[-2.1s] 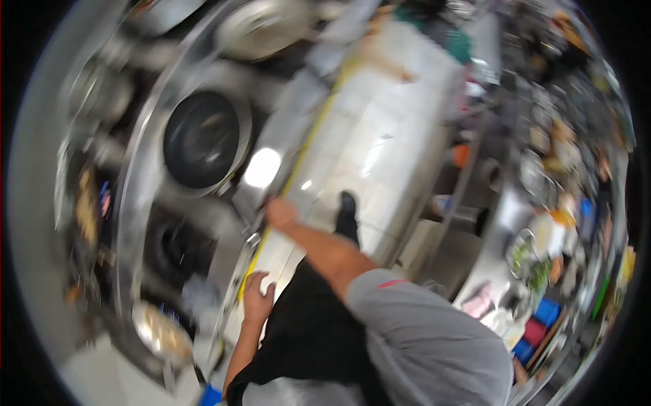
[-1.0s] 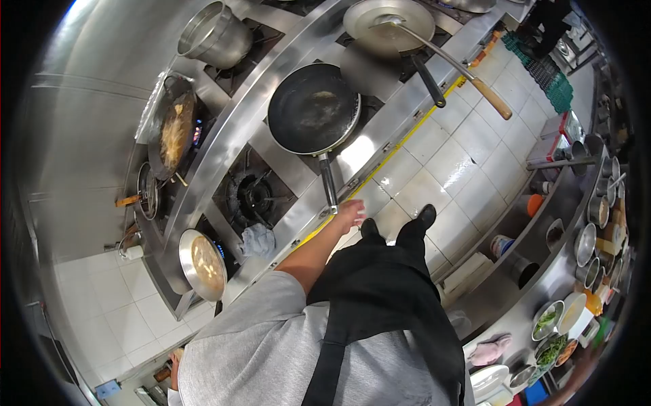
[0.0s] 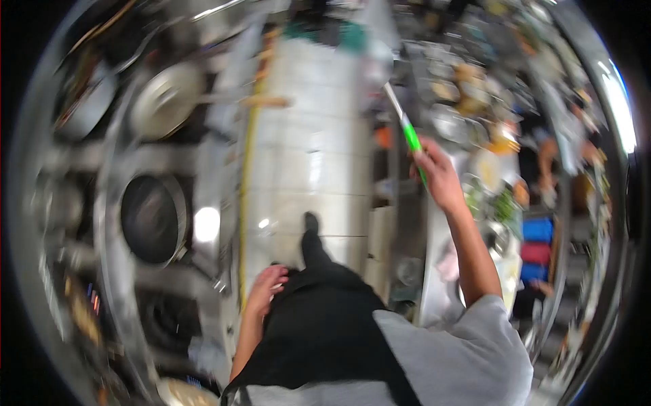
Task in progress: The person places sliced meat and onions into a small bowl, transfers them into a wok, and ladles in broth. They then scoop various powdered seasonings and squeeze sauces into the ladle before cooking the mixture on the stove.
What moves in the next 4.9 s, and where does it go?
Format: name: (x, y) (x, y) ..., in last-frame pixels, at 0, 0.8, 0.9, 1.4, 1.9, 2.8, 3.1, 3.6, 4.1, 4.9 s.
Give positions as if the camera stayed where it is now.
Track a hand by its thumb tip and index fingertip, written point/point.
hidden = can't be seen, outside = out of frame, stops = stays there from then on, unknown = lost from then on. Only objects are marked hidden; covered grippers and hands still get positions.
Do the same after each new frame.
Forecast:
green long-nosed gas lighter: (407, 128) (570, 179) (571, 181) (574, 192) (574, 192) (574, 192) (574, 192) (574, 192) (574, 192) hidden
long steel ladle with wooden handle: (219, 98) (218, 100) (222, 95) (314, 46) (390, 140) (385, 126) (406, 53) (437, 37) (440, 36) (450, 51)
small metal seasoning spoon: (442, 57) (442, 57) (442, 57) (442, 57) (442, 57) (445, 30) (441, 32) (434, 39) (439, 26) (446, 49)
left hand: (274, 267)/(280, 266) (245, 93)/(248, 95) (254, 91)/(253, 93) (364, 112)/(363, 102) (430, 27)/(427, 30) (441, 24)/(444, 24) (438, 28)/(440, 29) (435, 31)/(435, 35) (436, 16)/(436, 20) (444, 45)/(446, 48)
right hand: (416, 155)/(411, 149) (574, 188)/(581, 181) (573, 173)/(580, 166) (343, 77)/(348, 70) (381, 141)/(383, 146) (384, 115)/(379, 117) (406, 29)/(402, 38) (425, 18)/(424, 26) (432, 26)/(428, 32) (441, 32)/(437, 42)

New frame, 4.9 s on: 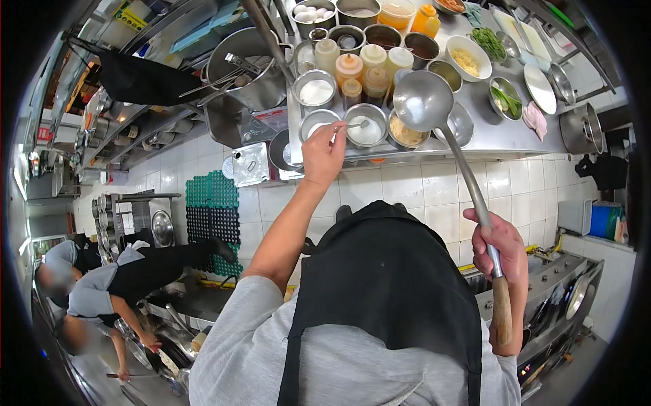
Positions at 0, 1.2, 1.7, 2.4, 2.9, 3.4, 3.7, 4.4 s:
long steel ladle with wooden handle: (470, 183) (489, 184) (497, 199) (476, 192) (492, 216) (498, 204) (494, 206) (501, 194)
small metal seasoning spoon: (349, 126) (397, 122) (380, 119) (307, 120) stops
squeeze bottle of brown sauce: (375, 84) (375, 84) (375, 84) (375, 84) (378, 87) (408, 59) (418, 129) (423, 115)
left hand: (341, 129)/(342, 124) (392, 129)/(393, 123) (367, 113)/(368, 113) (310, 104)/(279, 88) (392, 105)/(381, 76) (434, 87)/(409, 43) (413, 142)/(405, 115) (426, 135)/(415, 100)
right hand: (485, 228)/(468, 214) (499, 228)/(484, 215) (504, 241)/(491, 229) (496, 237)/(476, 226) (493, 257)/(482, 242) (505, 239)/(489, 225) (502, 231)/(485, 221) (511, 221)/(495, 214)

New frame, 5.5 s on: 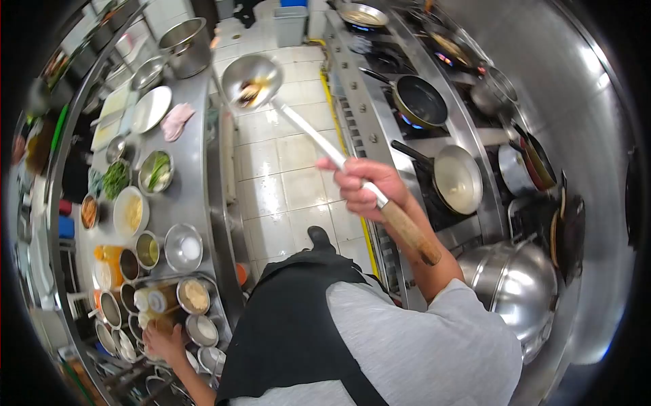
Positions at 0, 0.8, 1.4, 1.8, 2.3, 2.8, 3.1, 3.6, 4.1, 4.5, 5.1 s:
long steel ladle with wooden handle: (325, 148) (483, 144) (449, 126) (435, 128) (436, 130) (435, 126) (429, 124) (432, 128) (432, 128) hidden hidden
left hand: (174, 328)/(150, 321) (231, 229)/(232, 212) (405, 219)/(394, 204) (276, 190)/(267, 190) (233, 248)/(233, 236) (251, 242)/(250, 227) (260, 235)/(259, 222) (262, 235)/(262, 224) (261, 241)/(261, 230) (248, 269)/(246, 258) unknown
right hand: (350, 167)/(322, 167) (490, 150)/(478, 142) (452, 129)/(443, 127) (427, 131)/(428, 135) (426, 131)/(426, 136) (426, 130)/(428, 135) (424, 125)/(423, 129) (425, 127)/(426, 130) (425, 134)/(432, 133) (382, 118)/(387, 114) (328, 110)/(328, 98)

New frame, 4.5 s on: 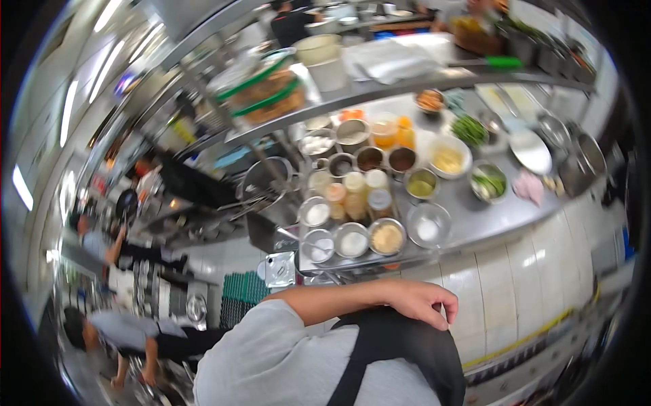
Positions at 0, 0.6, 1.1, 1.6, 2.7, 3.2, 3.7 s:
small steel bowl of green onions and sliced ingredients: (488, 183) (488, 183) (488, 183) (488, 183) (487, 181) (558, 303) hidden
left hand: (442, 328)/(447, 322) (247, 99)/(241, 84) (243, 70)/(241, 55) (376, 321)/(413, 323) (475, 193)/(476, 194) (549, 298)/(549, 298) unknown
right hand: (524, 393)/(526, 396) (541, 348)/(550, 344) (530, 349)/(543, 339) (501, 341)/(513, 331) outside outside unknown

